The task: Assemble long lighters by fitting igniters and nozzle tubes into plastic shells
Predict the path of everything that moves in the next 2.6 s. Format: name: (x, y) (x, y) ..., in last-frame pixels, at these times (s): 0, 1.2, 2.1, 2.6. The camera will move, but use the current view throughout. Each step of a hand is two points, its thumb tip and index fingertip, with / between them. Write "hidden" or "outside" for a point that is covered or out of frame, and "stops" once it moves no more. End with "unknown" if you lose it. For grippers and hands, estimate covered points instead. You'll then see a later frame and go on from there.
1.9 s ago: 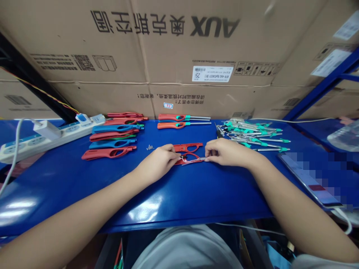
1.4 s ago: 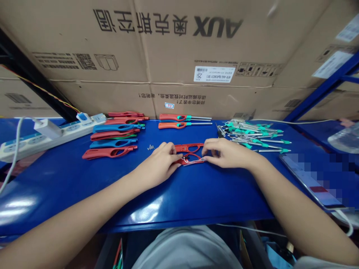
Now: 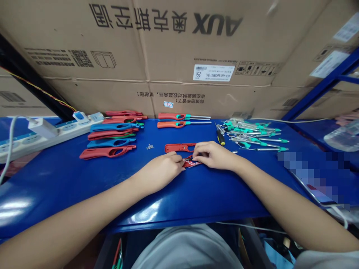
left hand: (185, 168)/(182, 170) (180, 168)/(187, 163) (179, 168)/(188, 163) (182, 172)/(188, 166)
right hand: (194, 158)/(195, 162) (201, 163)/(195, 163) (196, 165)/(191, 164) (195, 164)/(190, 164)

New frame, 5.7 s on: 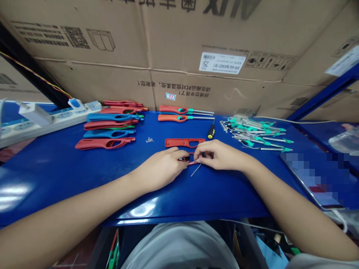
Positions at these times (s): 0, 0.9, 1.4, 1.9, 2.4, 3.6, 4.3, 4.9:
right hand: (200, 160)/(196, 163) (200, 160)/(197, 162) (201, 163)/(197, 163) (200, 160)/(197, 161) (198, 161)/(201, 162) (202, 164)/(195, 166) (194, 165)/(200, 165) (195, 165)/(200, 166)

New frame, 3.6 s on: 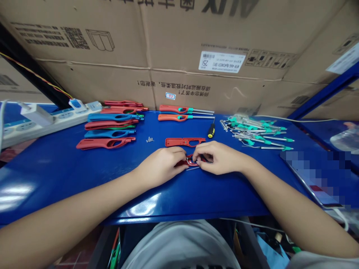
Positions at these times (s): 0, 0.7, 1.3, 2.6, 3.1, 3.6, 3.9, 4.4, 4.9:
left hand: (188, 166)/(186, 165) (189, 167)/(192, 169) (190, 167)/(194, 167) (182, 165)/(189, 165) (184, 168)/(190, 165) (184, 168)/(189, 162) (183, 167)/(190, 162) (184, 168)/(192, 160) (188, 167)/(192, 157)
right hand: (202, 163)/(195, 165) (195, 164)/(200, 165) (195, 164)/(200, 166) (236, 127)/(233, 123) (234, 127)/(232, 124) (239, 123)/(232, 120) (239, 123)/(233, 119) (239, 127)/(233, 126) (228, 122)/(229, 124)

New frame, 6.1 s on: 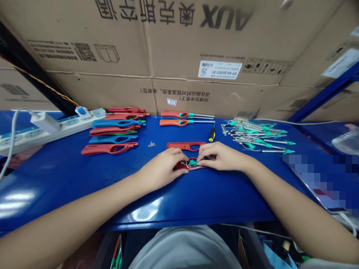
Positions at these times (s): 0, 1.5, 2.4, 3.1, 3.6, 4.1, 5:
left hand: (187, 171)/(190, 164) (192, 172)/(191, 166) (191, 166)/(188, 167) (181, 170)/(187, 159) (180, 165)/(187, 155) (179, 164)/(191, 152) (190, 162)/(193, 146)
right hand: (199, 165)/(198, 167) (197, 170)/(197, 167) (199, 169)/(200, 165) (243, 135)/(239, 131) (243, 134)/(236, 130) (241, 134)/(237, 132) (228, 125)/(229, 124)

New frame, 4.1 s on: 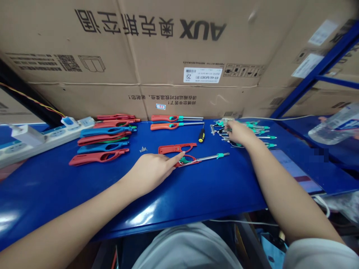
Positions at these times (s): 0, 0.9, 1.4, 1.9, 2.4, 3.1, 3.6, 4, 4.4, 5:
red lighter shell half with metal nozzle tube: (183, 162) (178, 161) (179, 162) (175, 164) (178, 162) stops
small white and metal valve stem: hidden (215, 122) (177, 152) (170, 147) (177, 154) stops
left hand: (171, 166)/(181, 154) (180, 163)/(183, 148) (181, 159)/(184, 152) (173, 148)/(173, 154) (177, 154)/(179, 157) (178, 156)/(180, 156) stops
right hand: (229, 133)/(225, 131) (215, 126)/(216, 124) (180, 158)/(180, 154) (184, 163)/(185, 164) (182, 159)/(184, 158) (183, 153)/(183, 154) stops

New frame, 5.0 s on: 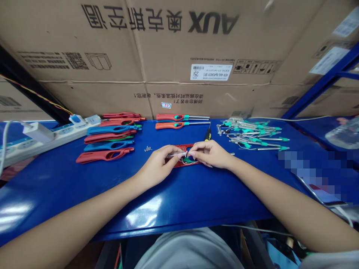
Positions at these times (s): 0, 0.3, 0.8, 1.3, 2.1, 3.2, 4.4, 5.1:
small white and metal valve stem: (181, 154) (181, 154) (184, 155) (185, 155) (184, 154) (179, 154) (181, 161) (180, 162)
left hand: (183, 155)/(185, 154) (182, 156)/(185, 155) (184, 156)/(187, 155) (185, 158)/(189, 156) (187, 157)/(190, 155) (186, 155)/(188, 153) (180, 165)/(182, 161) (176, 166)/(178, 166)

